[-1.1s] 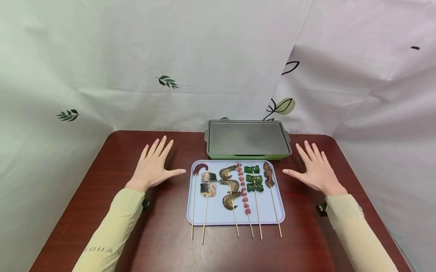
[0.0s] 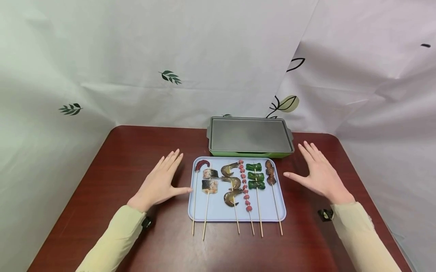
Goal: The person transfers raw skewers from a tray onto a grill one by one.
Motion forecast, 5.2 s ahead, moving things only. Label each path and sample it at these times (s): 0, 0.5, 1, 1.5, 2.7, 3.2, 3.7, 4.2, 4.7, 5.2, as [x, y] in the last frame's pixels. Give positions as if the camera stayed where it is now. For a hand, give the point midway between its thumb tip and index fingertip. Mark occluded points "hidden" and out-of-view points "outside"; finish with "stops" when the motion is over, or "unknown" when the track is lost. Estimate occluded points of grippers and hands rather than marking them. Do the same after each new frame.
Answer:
brown meat skewer: [272, 180] [272, 180] [272, 180] [272, 180] [272, 180] [277, 180] [286, 159] [287, 132] [284, 136] [284, 136]
left hand: [183, 173] [189, 190] [189, 202] [189, 200] unknown
right hand: [293, 160] [287, 170] [280, 182] [277, 187] [275, 203] [280, 204] [290, 184] [291, 152] [288, 153] [291, 146]

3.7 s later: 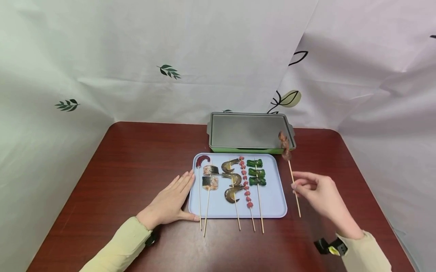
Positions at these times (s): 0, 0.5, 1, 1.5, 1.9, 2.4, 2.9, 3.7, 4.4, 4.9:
brown meat skewer: [287, 156] [289, 128] [285, 132] stops
right hand: [292, 181] [292, 148] [290, 149] [293, 142] [292, 150] [282, 174] [267, 196] [258, 204] [256, 206] [262, 203]

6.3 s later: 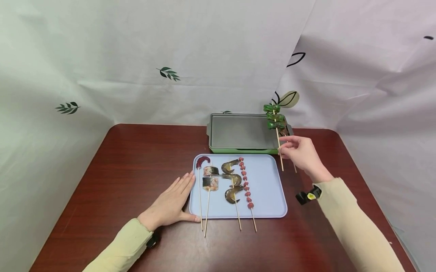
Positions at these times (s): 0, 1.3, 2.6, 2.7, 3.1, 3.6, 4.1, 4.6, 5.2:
right hand: [280, 145] [275, 148] [274, 163] [274, 166] [272, 177] [266, 193] [259, 208] [252, 218] [250, 218]

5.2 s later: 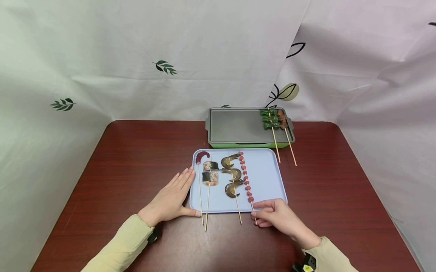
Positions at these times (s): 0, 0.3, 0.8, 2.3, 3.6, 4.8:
skewer of small red meat pieces: [246, 179] [247, 179] [247, 177] [251, 175] [267, 122] [262, 129]
right hand: [251, 213] [251, 212] [254, 209] [262, 210] [272, 153] [268, 154]

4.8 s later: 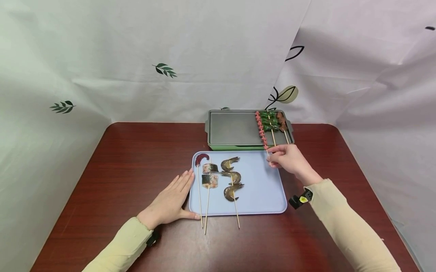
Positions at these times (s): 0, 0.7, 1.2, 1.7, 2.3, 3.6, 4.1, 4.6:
right hand: [267, 156] [270, 150] [271, 152] [269, 158] [260, 175] [240, 208] [237, 208] [237, 206]

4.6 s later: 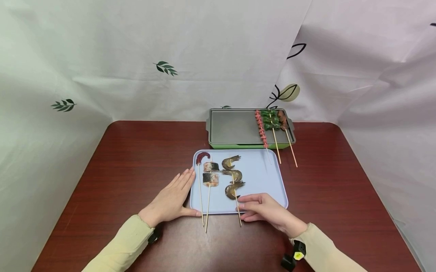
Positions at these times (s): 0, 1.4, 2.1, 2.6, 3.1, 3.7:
shrimp skewer: [234, 180] [237, 180] [238, 181] [238, 178] [240, 167] [250, 132]
right hand: [238, 205] [242, 208] [244, 210] [245, 208] [249, 199] [255, 164]

